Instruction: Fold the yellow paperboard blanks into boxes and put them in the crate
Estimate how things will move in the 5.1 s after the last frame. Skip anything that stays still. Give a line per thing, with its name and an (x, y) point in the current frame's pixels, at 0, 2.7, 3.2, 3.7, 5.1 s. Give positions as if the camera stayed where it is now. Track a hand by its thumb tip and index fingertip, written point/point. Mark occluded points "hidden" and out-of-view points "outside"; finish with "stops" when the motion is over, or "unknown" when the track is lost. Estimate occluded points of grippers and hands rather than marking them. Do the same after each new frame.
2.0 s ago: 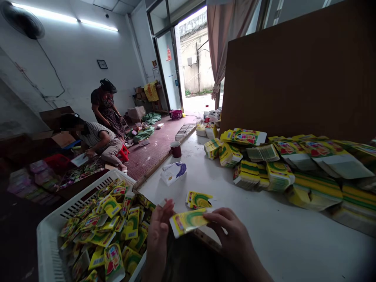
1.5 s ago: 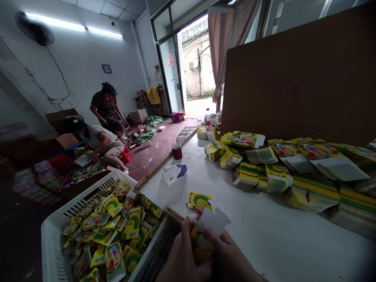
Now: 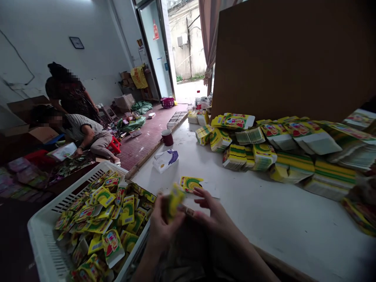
yellow paperboard box: (193, 185) (197, 212) (192, 208) (191, 218) hidden
yellow paperboard box: hidden (188, 186) (188, 186) (188, 186) (172, 213)
left hand: (174, 212)/(169, 196) (201, 226)/(196, 205) (194, 219)/(186, 199) (199, 235)/(191, 204) (157, 204)/(172, 202)

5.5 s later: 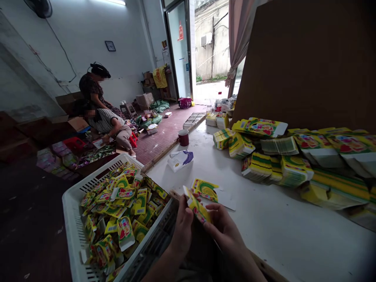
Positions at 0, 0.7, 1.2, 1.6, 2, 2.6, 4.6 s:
yellow paperboard box: (197, 207) (202, 213) (217, 228) (204, 224) (199, 220) (208, 233) hidden
yellow paperboard box: (207, 190) (207, 190) (207, 190) (207, 190) (207, 190) (207, 190) (194, 206)
left hand: (191, 208)/(195, 200) (203, 230)/(190, 191) (222, 249)/(211, 207) (216, 234)/(208, 209) (211, 233)/(197, 199) (211, 253)/(206, 206) (196, 210)/(195, 199)
right hand: (204, 221)/(205, 210) (213, 221)/(204, 213) (215, 216)/(204, 205) (207, 230)/(199, 205) (206, 230)/(192, 210) (212, 246)/(201, 243) (198, 224)/(205, 213)

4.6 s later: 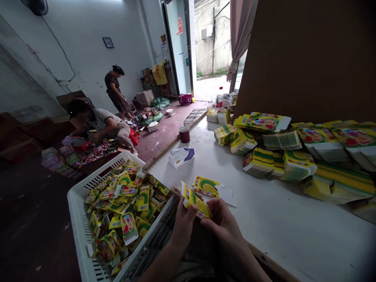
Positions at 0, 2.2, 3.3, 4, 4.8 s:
yellow paperboard box: (196, 201) (212, 215) (194, 206) (129, 210) (129, 210)
yellow paperboard box: (208, 186) (208, 186) (208, 186) (207, 183) (197, 204)
left hand: (198, 205)/(196, 195) (216, 230)/(209, 203) (193, 209)/(187, 191) (194, 199)/(194, 195) (188, 202)/(192, 193)

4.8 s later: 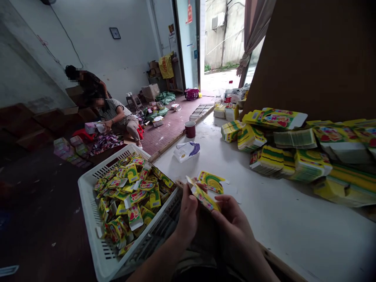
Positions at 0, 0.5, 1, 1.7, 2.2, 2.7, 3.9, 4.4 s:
yellow paperboard box: (202, 197) (204, 203) (225, 211) (208, 204) (208, 210) hidden hidden hidden
yellow paperboard box: (213, 183) (213, 183) (213, 183) (213, 183) (213, 183) (211, 183) (201, 195) (203, 198)
left hand: (193, 194)/(197, 187) (212, 220)/(198, 183) (217, 230)/(218, 204) (210, 216)/(202, 194) (212, 221)/(206, 200) (178, 182)/(182, 180) (195, 193)/(197, 187) (214, 216)/(195, 178)
right hand: (211, 211)/(213, 203) (214, 216)/(206, 213) (216, 210)/(210, 193) (214, 216)/(203, 199) (214, 222)/(212, 188) (221, 191)/(221, 187) (205, 209)/(209, 202) (214, 208)/(206, 205)

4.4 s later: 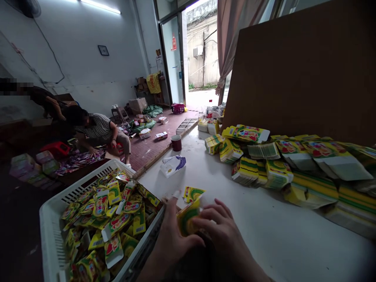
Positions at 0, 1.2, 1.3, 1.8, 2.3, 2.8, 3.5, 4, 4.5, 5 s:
yellow paperboard box: (190, 216) (208, 228) (205, 227) (197, 228) (197, 231) (195, 228) hidden hidden hidden hidden
yellow paperboard box: (194, 193) (194, 193) (194, 193) (194, 193) (194, 193) (194, 193) (197, 200) (183, 219) (178, 218) (193, 206)
left hand: (201, 236)/(182, 195) (212, 245)/(203, 214) (210, 241)/(200, 212) (202, 243)/(196, 221) (204, 248)/(197, 214) (196, 237)/(192, 210) (186, 217)/(180, 201) (180, 216)/(194, 208) (174, 210)/(183, 216) (186, 214)/(179, 199)
right hand: (201, 226)/(194, 224) (213, 220)/(199, 209) (207, 233)/(197, 208) (203, 241)/(190, 239) (202, 239)/(194, 239) (199, 237)/(197, 209) (211, 208)/(205, 201) (197, 230)/(201, 233) (183, 244)/(192, 235) (210, 216)/(206, 212)

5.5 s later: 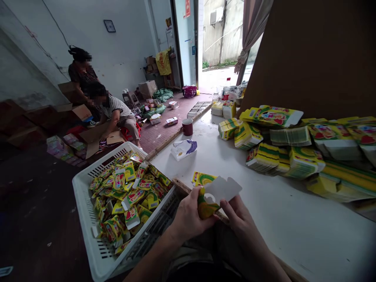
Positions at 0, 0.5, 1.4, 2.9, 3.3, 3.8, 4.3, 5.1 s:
yellow paperboard box: (211, 199) (216, 205) (211, 208) (186, 186) hidden hidden hidden hidden
yellow paperboard box: (204, 179) (204, 179) (204, 179) (204, 179) (207, 180) (194, 196) (207, 194) (218, 210)
left hand: (217, 218)/(203, 189) (217, 224)/(212, 197) (213, 224)/(207, 194) (191, 195)/(182, 178) (189, 191)/(180, 178) (183, 189)/(195, 184) (189, 190)/(193, 185) (218, 229)/(209, 197)

